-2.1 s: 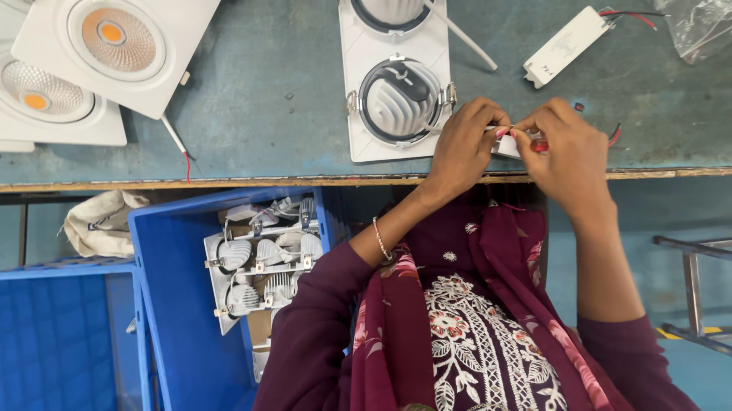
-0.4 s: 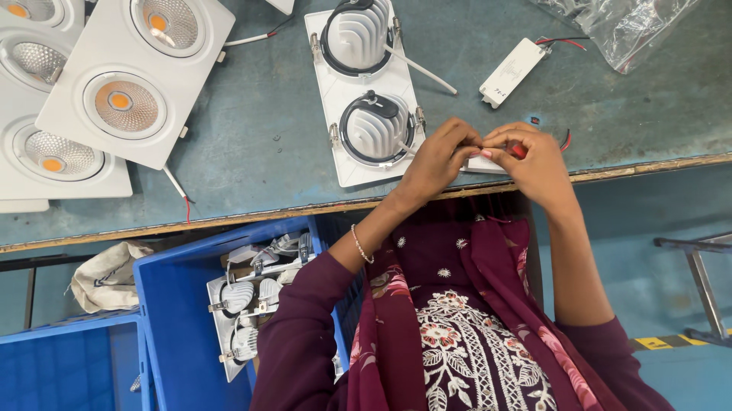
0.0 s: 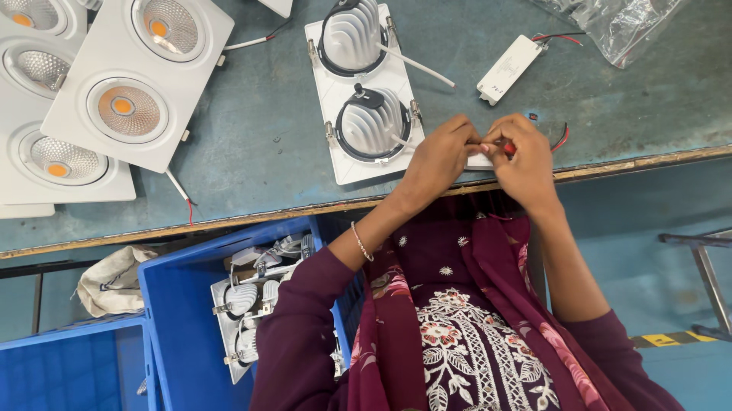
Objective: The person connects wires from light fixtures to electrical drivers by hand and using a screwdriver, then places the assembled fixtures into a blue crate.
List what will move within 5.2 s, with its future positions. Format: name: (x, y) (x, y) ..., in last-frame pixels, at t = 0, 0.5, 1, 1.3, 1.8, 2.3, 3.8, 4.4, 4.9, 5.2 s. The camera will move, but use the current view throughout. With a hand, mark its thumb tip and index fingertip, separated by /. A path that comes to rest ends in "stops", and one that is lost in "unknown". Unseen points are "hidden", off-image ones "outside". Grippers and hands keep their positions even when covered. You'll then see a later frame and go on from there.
red-handled screwdriver: (509, 147) (579, 142) (500, 172) (498, 170) (499, 169) (500, 170) (500, 169) (514, 145) (483, 143) (477, 145)
white fixture cable: (405, 143) (452, 155) (453, 152) (397, 148) (398, 151) (395, 148) (389, 142) (395, 141) stops
left hand: (481, 148)/(474, 142) (462, 154)/(457, 146) (466, 155)/(457, 145) (465, 155)/(459, 148) (461, 155)/(457, 147) (460, 149)/(459, 142) (458, 147)/(452, 145) (456, 141)/(451, 143) stops
right hand: (487, 147)/(487, 142) (550, 133)/(555, 132) (478, 172)/(474, 143) (486, 170)/(476, 139) (485, 170)/(476, 139) (483, 168)/(478, 137) (485, 169)/(478, 137) (629, 89)/(581, 144) (548, 88)/(537, 142) (532, 92)/(532, 141)

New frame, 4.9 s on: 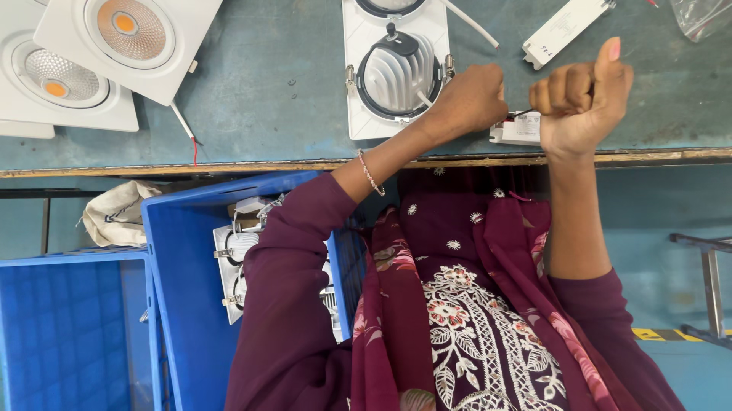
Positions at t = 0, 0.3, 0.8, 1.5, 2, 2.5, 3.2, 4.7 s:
red-handled screwdriver: (532, 111) (525, 112) (529, 109) (583, 124) (561, 153) (563, 152) (557, 133) outside
white fixture cable: (426, 99) (425, 101) (428, 100) (431, 105) (426, 111) (488, 139) (488, 142) (499, 124)
left hand: (494, 105)/(489, 102) (494, 107)/(490, 103) (502, 108)/(502, 100) (509, 113)/(502, 110) (493, 134)/(490, 125) (491, 139)/(490, 135) (491, 143)/(488, 141) (487, 132)/(492, 124)
right hand: (629, 49)/(594, 115) (608, 53)/(589, 114) (601, 48)/(590, 105) (545, 132)/(553, 105) (521, 158)/(537, 120) (524, 158)/(538, 121) (643, 93)/(594, 149) outside

